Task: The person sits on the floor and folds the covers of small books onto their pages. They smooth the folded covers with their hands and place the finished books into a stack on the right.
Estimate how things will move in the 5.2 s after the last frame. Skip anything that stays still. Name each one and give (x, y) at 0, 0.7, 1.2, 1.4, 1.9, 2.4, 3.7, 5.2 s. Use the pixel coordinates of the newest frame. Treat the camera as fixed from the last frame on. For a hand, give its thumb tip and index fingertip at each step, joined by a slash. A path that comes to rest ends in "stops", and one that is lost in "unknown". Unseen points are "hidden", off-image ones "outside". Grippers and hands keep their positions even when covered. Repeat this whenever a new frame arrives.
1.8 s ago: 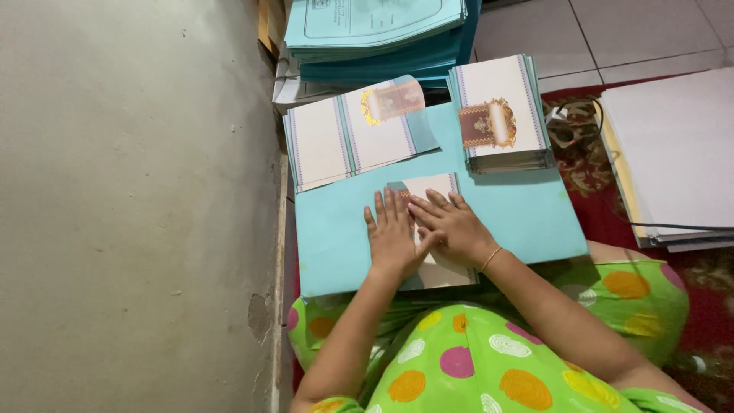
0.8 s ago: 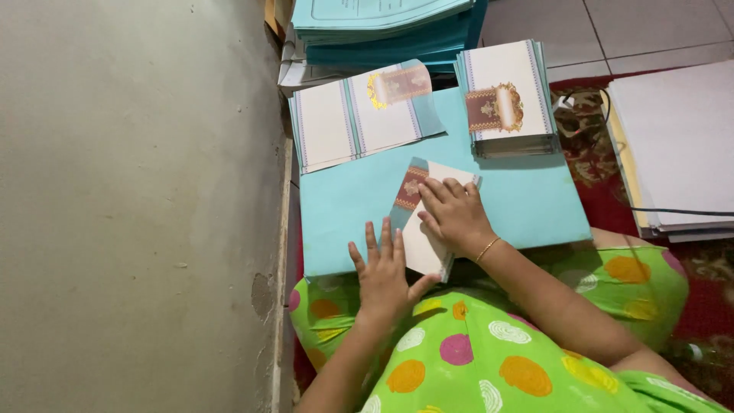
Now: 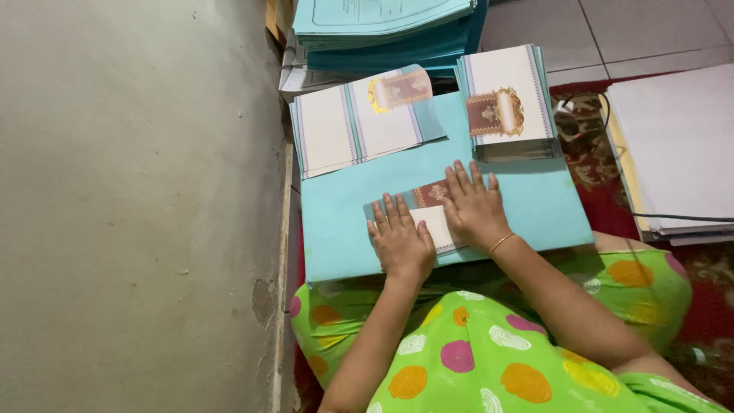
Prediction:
folded white and teal book cover with brown and gold emblem: (427, 220) (429, 217) (424, 215) (424, 217) (425, 215) (426, 216) (421, 206) (423, 215)
left hand: (423, 224)/(399, 198) (430, 225)/(400, 202) (425, 222)/(403, 193) (427, 222)/(405, 195) (427, 221)/(404, 193) (427, 221)/(404, 193) (420, 205)/(399, 179) (389, 210)/(361, 188)
right hand: (444, 200)/(447, 172) (443, 204)/(447, 174) (435, 231)/(434, 199) (444, 246)/(441, 214) (453, 265)/(444, 229) (444, 260)/(436, 224) (450, 257)/(444, 234) (425, 204)/(421, 179)

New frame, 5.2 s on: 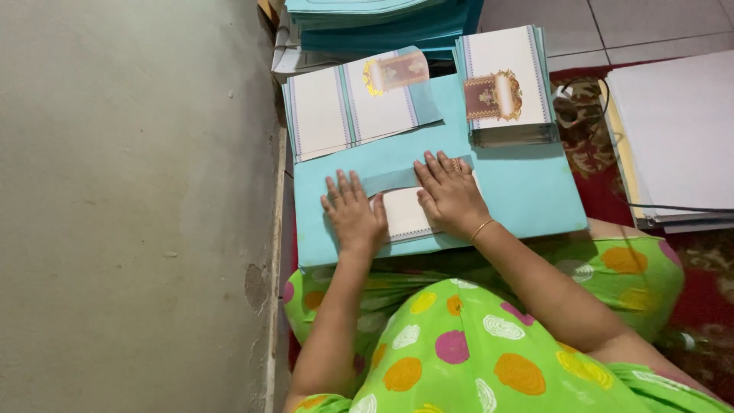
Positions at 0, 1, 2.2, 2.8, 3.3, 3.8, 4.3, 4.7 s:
folded white and teal book cover with brown and gold emblem: (415, 202) (426, 200) (428, 214) (421, 182) (427, 194) stops
left hand: (382, 197)/(353, 173) (411, 207)/(401, 176) (403, 270)/(403, 225) (362, 187)/(353, 167) (418, 193)/(404, 166) stops
right hand: (418, 191)/(414, 165) (415, 204)/(408, 176) (459, 259)/(448, 219) (462, 158)/(470, 120) (436, 181)/(445, 154) (420, 204)/(411, 177) (426, 173)/(423, 145) (423, 194)/(419, 165)

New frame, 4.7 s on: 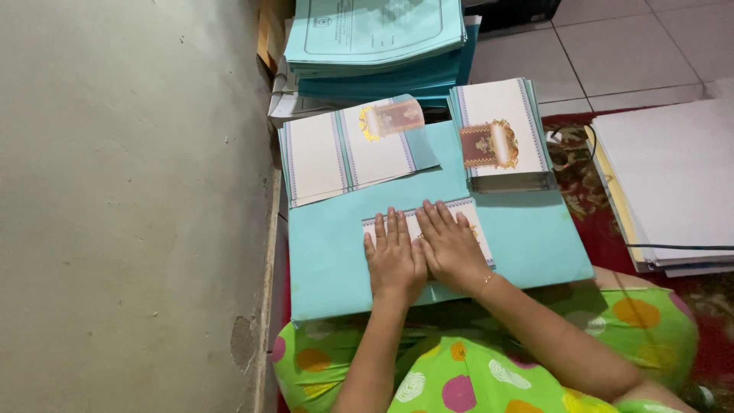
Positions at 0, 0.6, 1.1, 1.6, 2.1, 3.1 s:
left hand: (418, 244)/(402, 214) (416, 243)/(400, 213) (421, 246)/(409, 215) (399, 230)/(376, 204) (433, 241)/(424, 211) (417, 242)/(402, 215)
right hand: (422, 243)/(416, 213) (432, 223)/(435, 194) (423, 245)/(415, 216) (436, 236)/(437, 206) (435, 237)/(435, 207) (442, 234)/(438, 207)

